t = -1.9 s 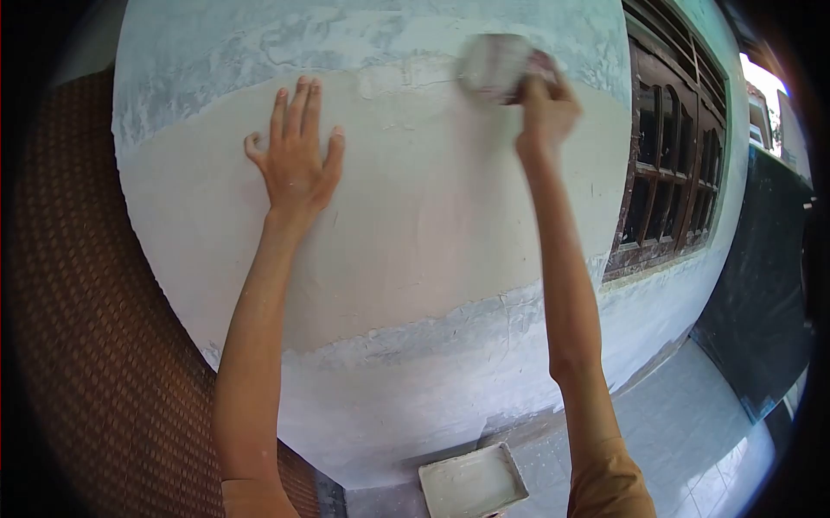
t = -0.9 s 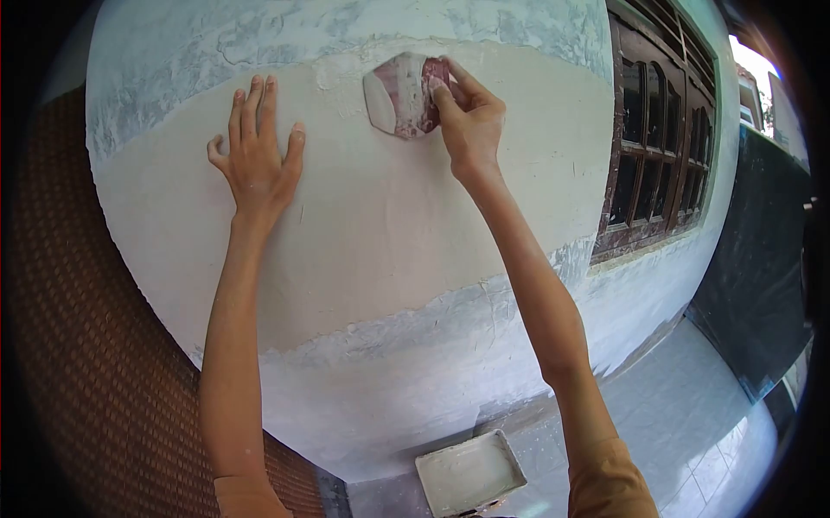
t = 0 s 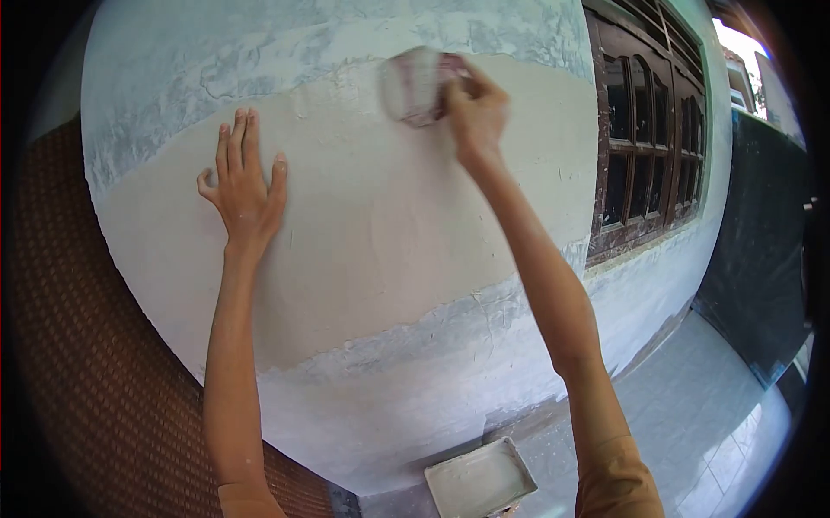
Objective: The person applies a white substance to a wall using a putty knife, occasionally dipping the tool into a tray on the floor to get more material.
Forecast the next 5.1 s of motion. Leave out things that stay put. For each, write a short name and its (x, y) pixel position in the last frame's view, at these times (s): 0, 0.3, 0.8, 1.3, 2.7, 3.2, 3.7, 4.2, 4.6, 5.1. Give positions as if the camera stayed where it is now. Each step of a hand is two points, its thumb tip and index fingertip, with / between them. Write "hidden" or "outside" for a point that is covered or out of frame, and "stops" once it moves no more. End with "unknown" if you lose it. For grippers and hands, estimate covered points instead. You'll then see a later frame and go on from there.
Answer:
red plastic putty scraper: (421, 85) (447, 84) (416, 107) (353, 99) (343, 112) (385, 120) (442, 109) (358, 77) (498, 81) (437, 106)
right hand: (449, 77)/(461, 62) (476, 83)/(484, 61) (445, 100)/(454, 78) (394, 82)/(405, 56) (373, 97)/(386, 72) (412, 110)/(422, 86) (466, 102)/(472, 87) (389, 48)/(392, 43) (515, 80)/(525, 73) (467, 100)/(475, 92)

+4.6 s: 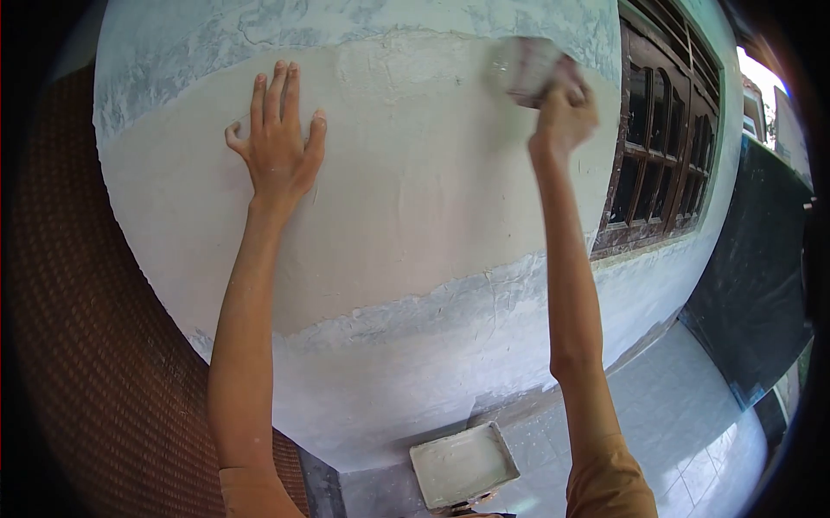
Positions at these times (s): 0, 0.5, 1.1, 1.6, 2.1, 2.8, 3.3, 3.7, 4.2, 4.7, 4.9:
red plastic putty scraper: (538, 71) (477, 85) (463, 77) (509, 90) (513, 93) (474, 84) (509, 84) (484, 49) (499, 48) (484, 58) (413, 72)
right hand: (556, 73)/(564, 68) (508, 84)/(515, 78) (491, 74)/(500, 67) (532, 90)/(539, 86) (536, 97)/(542, 90) (503, 84)/(508, 78) (532, 83)/(540, 79) (506, 42)/(511, 39) (525, 47)/(534, 44) (512, 56)/(517, 52) (448, 65)/(457, 59)

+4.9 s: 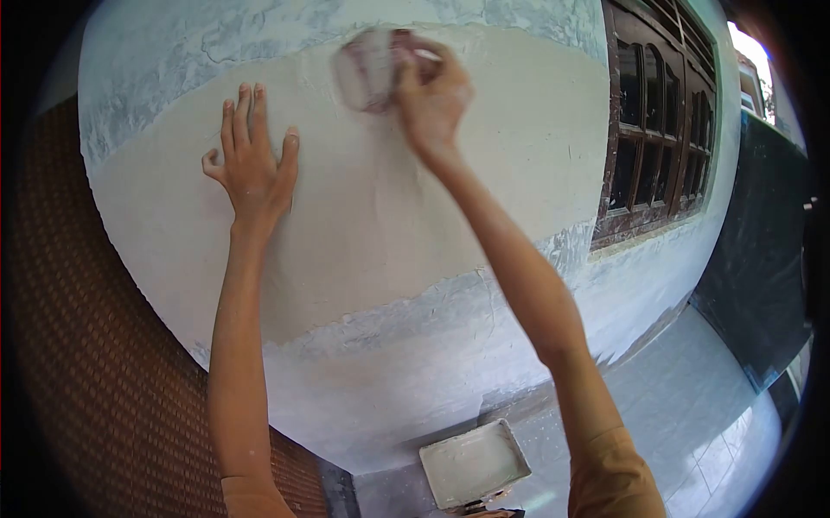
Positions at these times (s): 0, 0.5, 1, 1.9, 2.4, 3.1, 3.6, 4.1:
red plastic putty scraper: (375, 70) (415, 40) (428, 57) (467, 421) (461, 490) (454, 501) (454, 500) (464, 480)
left hand: (288, 133)/(262, 87) (291, 132)/(262, 87) (293, 131)/(263, 88) (384, 460)/(365, 453) (432, 512)/(441, 513) (436, 512)/(446, 509) (436, 512)/(446, 509) (436, 514)/(438, 514)
right hand: (410, 58)/(420, 50) (455, 31)/(465, 24) (460, 44)/(470, 38) (479, 418)/(481, 409) (467, 486)/(461, 482) (463, 497)/(456, 495) (460, 497)/(454, 495) (466, 473)/(463, 470)

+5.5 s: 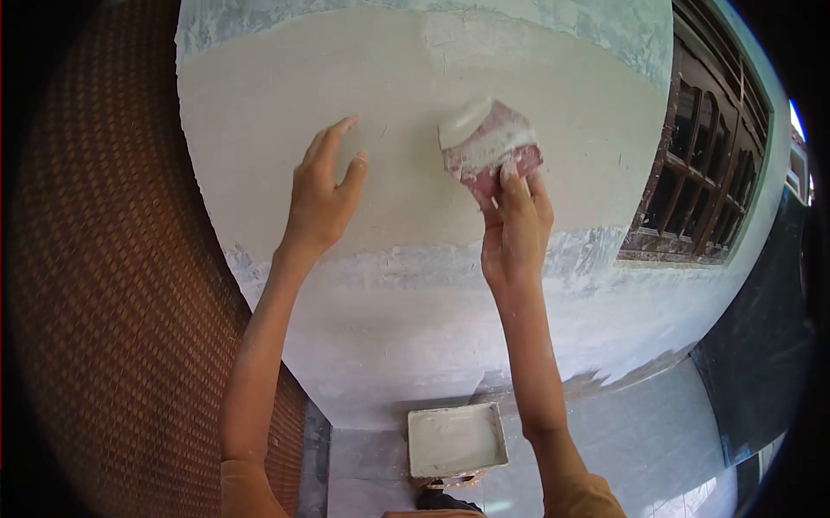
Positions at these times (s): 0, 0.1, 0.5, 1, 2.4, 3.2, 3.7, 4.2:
red plastic putty scraper: (489, 145) (491, 111) (418, 32) (415, 54) (504, 24) (457, 35) (456, 32) (527, 25)
left hand: (359, 153)/(354, 121) (359, 140)/(353, 107) (354, 73)/(345, 33) (349, 66)/(343, 30) (353, 59)/(346, 19) (352, 58)/(346, 18) unknown
right hand: (508, 168)/(508, 150) (509, 131)/(507, 117) (440, 65)/(416, 32) (425, 92)/(398, 63) (520, 18)/(526, 8) (486, 31)/(496, 18) (482, 24)/(493, 14) (544, 22)/(558, 15)

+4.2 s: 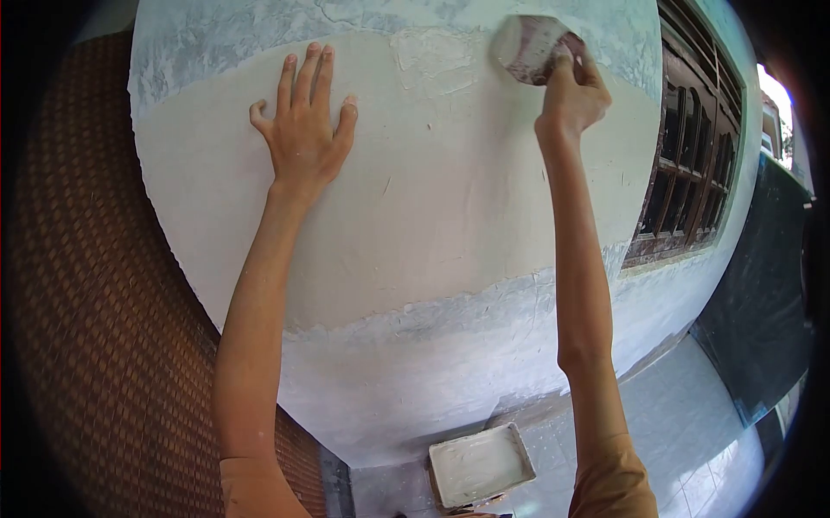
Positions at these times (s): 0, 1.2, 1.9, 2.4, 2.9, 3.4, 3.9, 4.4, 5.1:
red plastic putty scraper: (538, 49) (499, 45) (519, 41) (448, 67) (474, 86) (507, 75) (526, 104) (473, 94) (507, 309)
left hand: (346, 101)/(333, 50) (345, 101)/(330, 49) (352, 104)/(332, 51) (354, 109)/(330, 53) (355, 111)/(331, 56) (355, 112)/(332, 58) (356, 115)/(334, 61) (355, 116)/(334, 61) (390, 328)/(364, 291)
right hand: (558, 47)/(570, 37) (527, 44)/(536, 32) (532, 36)/(543, 19) (479, 59)/(493, 39) (500, 80)/(510, 64) (530, 71)/(537, 56) (550, 105)/(554, 89) (504, 89)/(511, 73) (533, 305)/(535, 288)

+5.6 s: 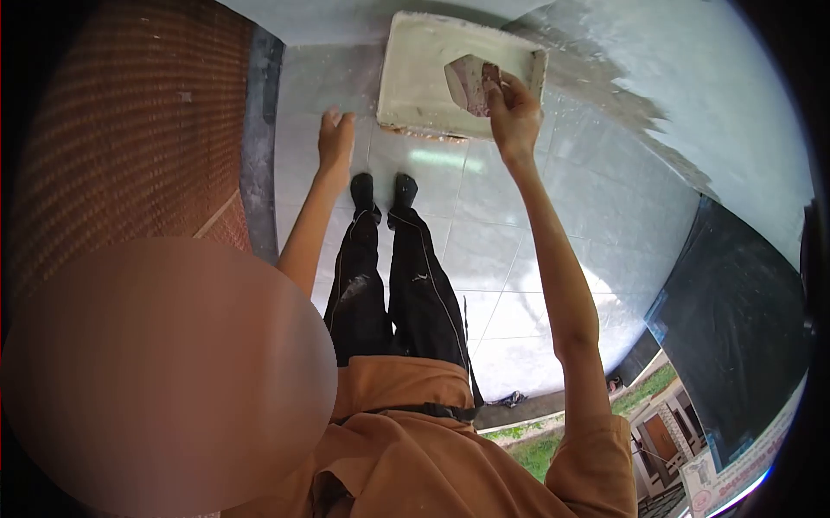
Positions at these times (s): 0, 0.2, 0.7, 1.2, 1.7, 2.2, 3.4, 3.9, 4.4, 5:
red plastic putty scraper: (472, 84) (438, 105) (400, 112) (409, 113) (443, 102) (593, 16) hidden hidden hidden hidden
left hand: (351, 111)/(333, 104) (367, 129)/(360, 131) (373, 125)/(376, 126) (377, 127)/(381, 126) (361, 134)/(364, 134) (316, 10)/(325, 5) unknown
right hand: (492, 87)/(492, 76) (455, 107)/(453, 95) (414, 111)/(404, 102) (422, 106)/(407, 100) (456, 90)/(449, 82) (614, 52)/(609, 24) unknown

